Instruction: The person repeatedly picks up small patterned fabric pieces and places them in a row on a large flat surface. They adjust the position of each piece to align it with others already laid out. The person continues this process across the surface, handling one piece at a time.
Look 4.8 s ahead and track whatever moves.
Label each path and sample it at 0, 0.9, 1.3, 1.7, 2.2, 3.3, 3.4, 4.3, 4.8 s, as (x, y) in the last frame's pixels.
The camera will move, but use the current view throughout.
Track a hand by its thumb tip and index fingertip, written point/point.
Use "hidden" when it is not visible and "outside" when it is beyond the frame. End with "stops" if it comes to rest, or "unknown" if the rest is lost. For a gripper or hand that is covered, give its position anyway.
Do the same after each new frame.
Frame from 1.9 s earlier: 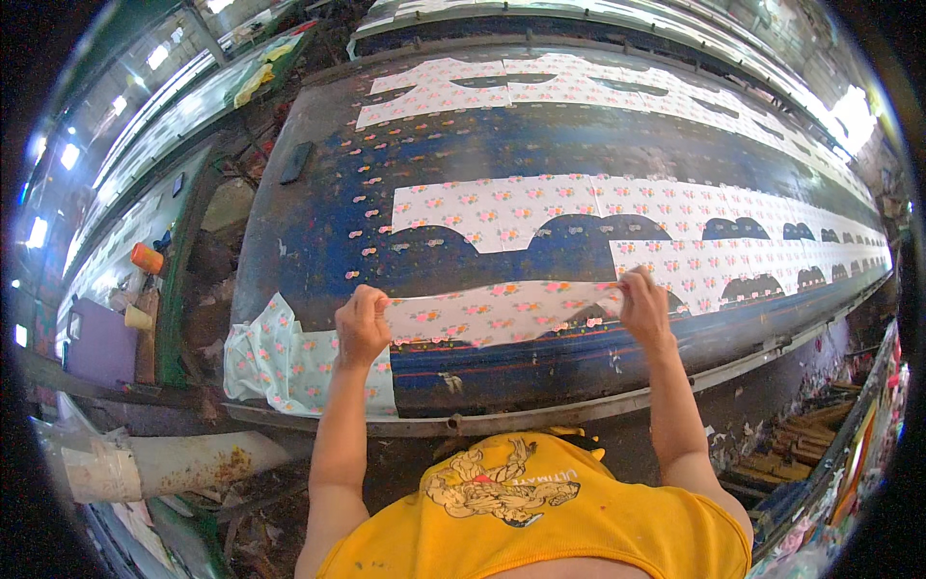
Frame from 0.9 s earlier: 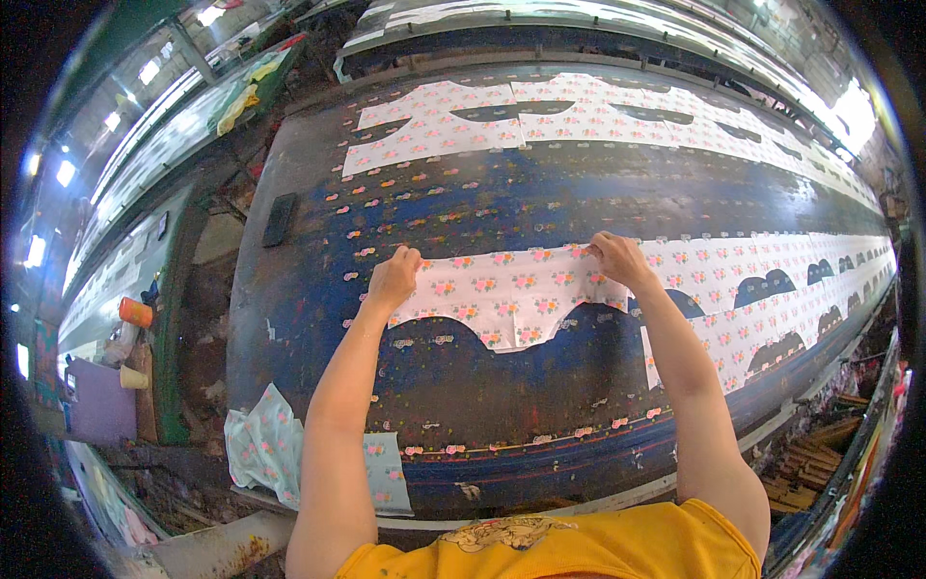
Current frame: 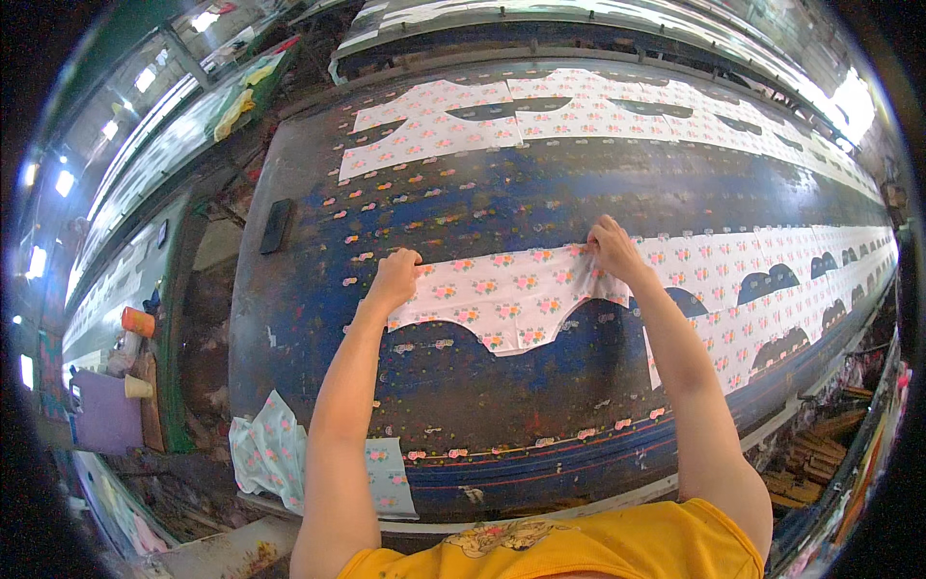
white floral fabric piece: (506, 297) (517, 318) (542, 509) (530, 499) (524, 468) (527, 482) (528, 483) (546, 458) (546, 458)
white floral fabric piece: hidden (512, 294) (527, 426) (524, 452) (521, 433) (523, 444) (524, 446) hidden hidden
left hand: (415, 269)/(416, 263) (403, 296)/(401, 294) (373, 435)/(368, 442) (413, 434)/(406, 434) (411, 405)/(406, 400) (469, 429)/(465, 430) (470, 428)/(467, 428) (532, 392)/(522, 369) (646, 330)/(646, 313)
right hand: (590, 246)/(594, 243) (617, 273)/(616, 266) (669, 390)/(679, 390) (622, 401)/(636, 396) (616, 375)/(628, 371) (588, 408)/(592, 406) (589, 406)/(592, 404) (681, 371)/(690, 352) (746, 321)/(746, 308)

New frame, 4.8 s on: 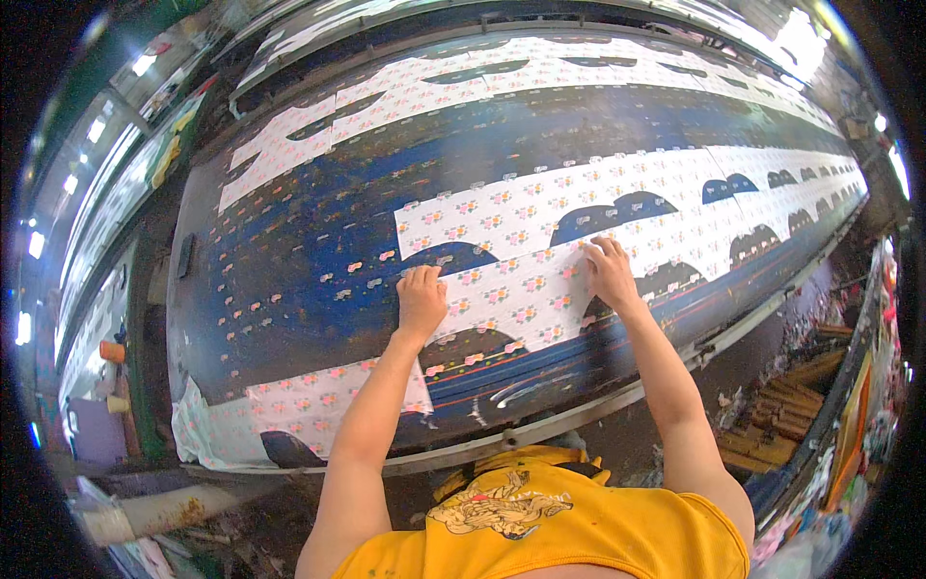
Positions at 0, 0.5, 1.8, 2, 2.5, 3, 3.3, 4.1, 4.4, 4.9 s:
white floral fabric piece: (521, 295) (537, 290) (567, 298) (543, 248) (515, 209) (512, 211) (512, 212) (566, 267) (589, 369) (552, 347)
white floral fabric piece: (506, 213) (506, 213) (506, 213) (506, 213) hidden hidden hidden (543, 266) (565, 353) (540, 339)
left hand: (444, 289)/(440, 272) (447, 282)/(443, 275) (440, 275)/(426, 280) (433, 244)/(424, 244) (428, 211)/(420, 210) (425, 210)/(419, 208) (423, 214)/(421, 212) (420, 288)/(417, 287) (443, 353)/(433, 354) (447, 328)/(433, 327)
right hand: (591, 263)/(587, 249) (596, 245)/(594, 236) (632, 233)/(642, 229) (600, 205)/(607, 203) (566, 175)/(574, 174) (564, 179)/(566, 174) (565, 181)/(564, 175) (642, 240)/(648, 234) (660, 292)/(672, 290) (602, 279)/(612, 272)

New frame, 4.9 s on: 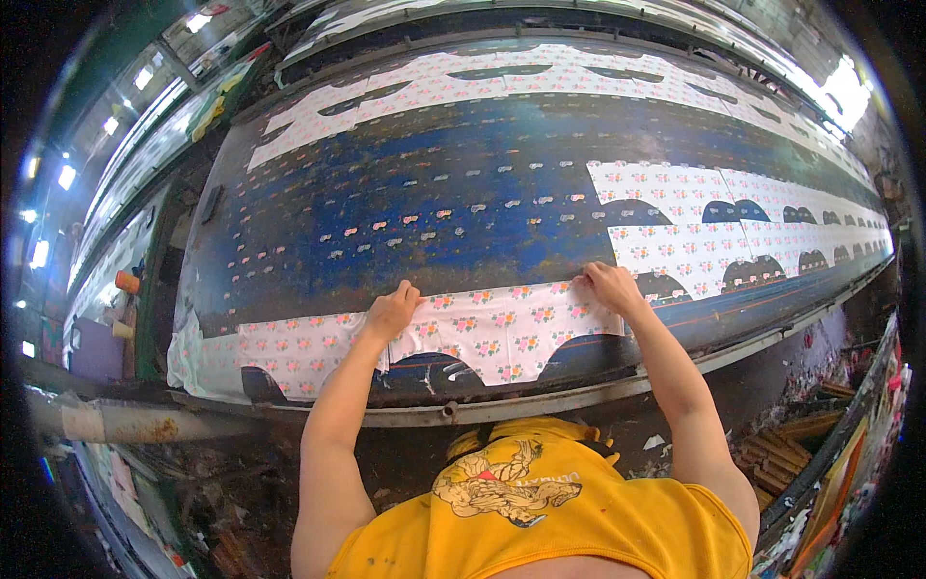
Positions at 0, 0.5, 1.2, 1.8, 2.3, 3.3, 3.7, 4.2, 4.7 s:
white floral fabric piece: (694, 253) (694, 253) (694, 253) (694, 253) (694, 253) (702, 254) (742, 256) (695, 201) (675, 191)
left hand: (422, 300)/(409, 297) (452, 311)/(451, 300) (476, 306)/(478, 292) (523, 279)/(524, 261) (616, 238)/(615, 229) (631, 235)/(626, 236) (663, 246)/(661, 246) (621, 182)/(612, 181) (603, 174)/(596, 171)
right hand: (579, 279)/(592, 274) (594, 281)/(601, 276) (568, 304)/(566, 282) (643, 267)/(642, 257) (714, 235)/(714, 230) (718, 230)/(722, 229) (755, 244)/(761, 241) (709, 183)/(714, 184) (690, 175)/(696, 174)

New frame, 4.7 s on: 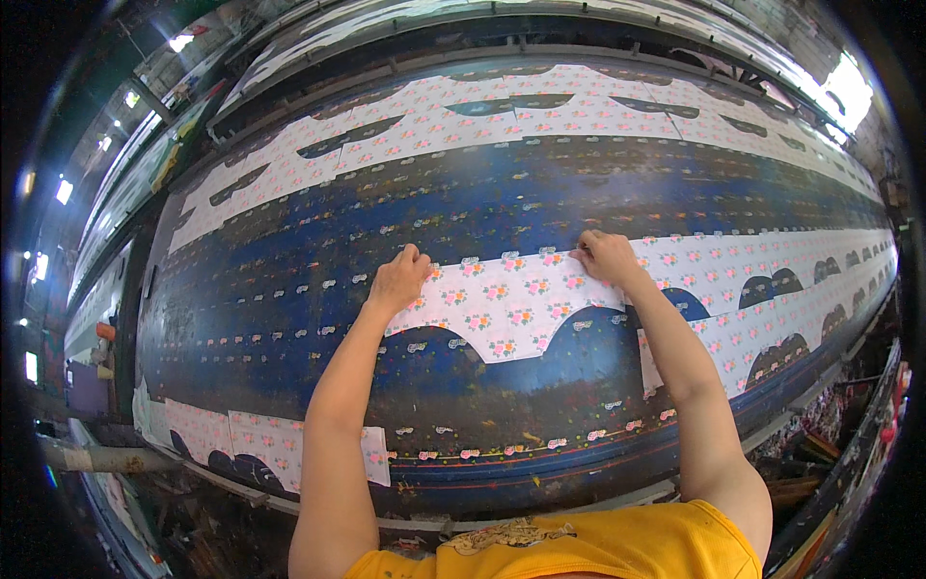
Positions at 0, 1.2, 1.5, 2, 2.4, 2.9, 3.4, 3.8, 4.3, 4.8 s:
white floral fabric piece: (509, 303) (512, 322) (522, 424) (521, 482) (514, 452) (515, 456) (537, 449) stops
white floral fabric piece: hidden (509, 277) (519, 374) (520, 444) (514, 422) (515, 424) hidden hidden hidden hidden
left hand: (428, 272)/(419, 268) (422, 293)/(415, 292) (400, 373)/(390, 375) (416, 422)/(415, 419) (430, 400)/(423, 391) (478, 444)/(474, 410) (561, 428)/(558, 396) (648, 356)/(647, 338) (645, 324)/(643, 317) (649, 327)/(640, 327)
right hand: (574, 252)/(587, 249) (595, 271)/(596, 265) (636, 343)/(642, 333) (606, 402)/(623, 394) (595, 372)/(613, 366) (574, 431)/(579, 395) (665, 386)/(670, 361) (732, 328)/(733, 314) (740, 303)/(742, 297) (738, 307)/(741, 302)

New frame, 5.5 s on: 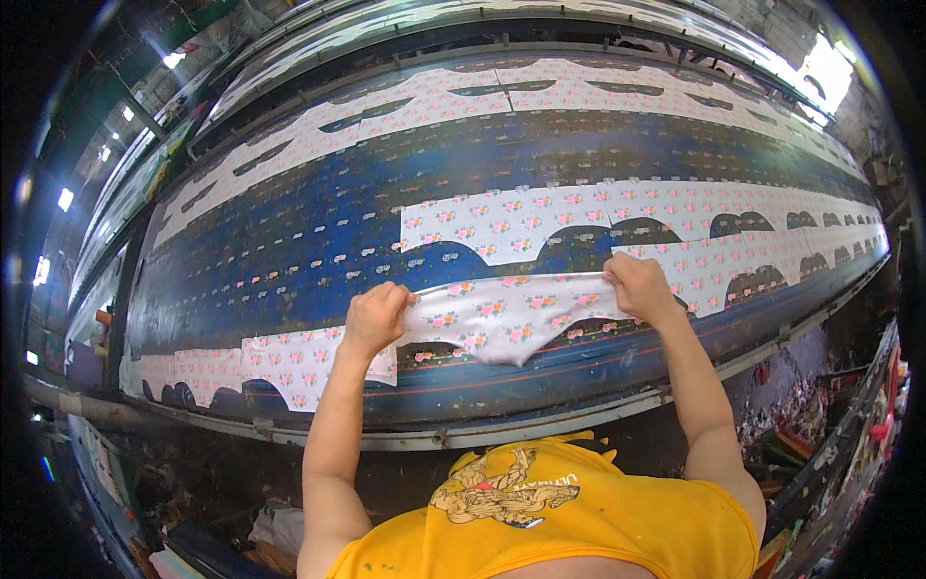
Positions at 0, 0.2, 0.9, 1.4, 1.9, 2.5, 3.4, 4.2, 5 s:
white floral fabric piece: (509, 316) (515, 285) (503, 221) (504, 222) (504, 223) (504, 226) (513, 358) (523, 352) (514, 353)
white floral fabric piece: (506, 221) (506, 221) hidden hidden hidden (504, 221) (513, 349) (520, 344) hidden
left hand: (408, 299)/(403, 300) (408, 267)/(405, 263) (431, 216)/(426, 213) (433, 210)/(429, 208) (430, 213)/(428, 212) (417, 235)/(416, 227) (428, 332)/(414, 328) (471, 346)/(469, 326) (627, 268)/(627, 257)
right hand: (604, 275)/(612, 272) (597, 239)/(605, 237) (562, 194)/(569, 193) (560, 195)/(565, 192) (561, 198)/(563, 194) (589, 210)/(588, 205) (579, 307)/(593, 300) (608, 330)/(614, 303) (718, 254)/(717, 246)

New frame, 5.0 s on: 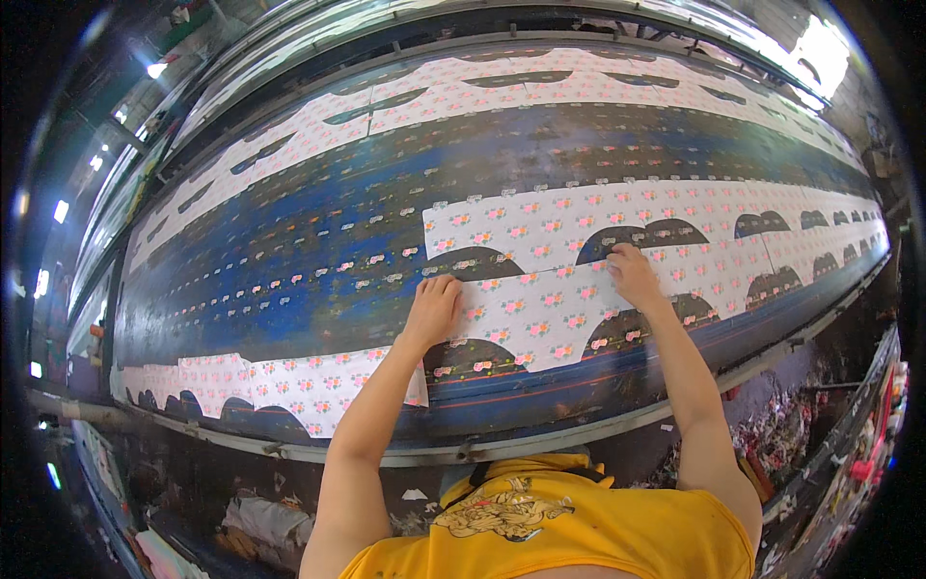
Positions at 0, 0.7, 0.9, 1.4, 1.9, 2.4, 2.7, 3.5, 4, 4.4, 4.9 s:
white floral fabric piece: (538, 314) (546, 307) (544, 308) (544, 334) (556, 282) (536, 223) (535, 220) (538, 223) (543, 223) (551, 247) (556, 401)
white floral fabric piece: (535, 223) (535, 223) (535, 223) (535, 223) (535, 223) hidden hidden hidden (530, 198) (541, 242) (547, 377)
left hand: (458, 299)/(458, 286) (461, 284)/(460, 280) (461, 283)/(460, 280) (456, 312)/(459, 307) (452, 251)/(444, 251) (454, 211)/(446, 210) (459, 207)/(452, 204) (453, 213)/(452, 209) (463, 216)/(461, 210) (439, 248)/(436, 241) (436, 364)/(431, 358)
right hand: (609, 272)/(608, 262) (607, 262)/(611, 257) (607, 258)/(608, 254) (622, 284)/(630, 278) (626, 235)/(636, 233) (587, 188)/(596, 185) (585, 188)/(594, 185) (587, 193)/(591, 188) (598, 196)/(596, 192) (630, 217)/(634, 213) (646, 325)/(660, 316)

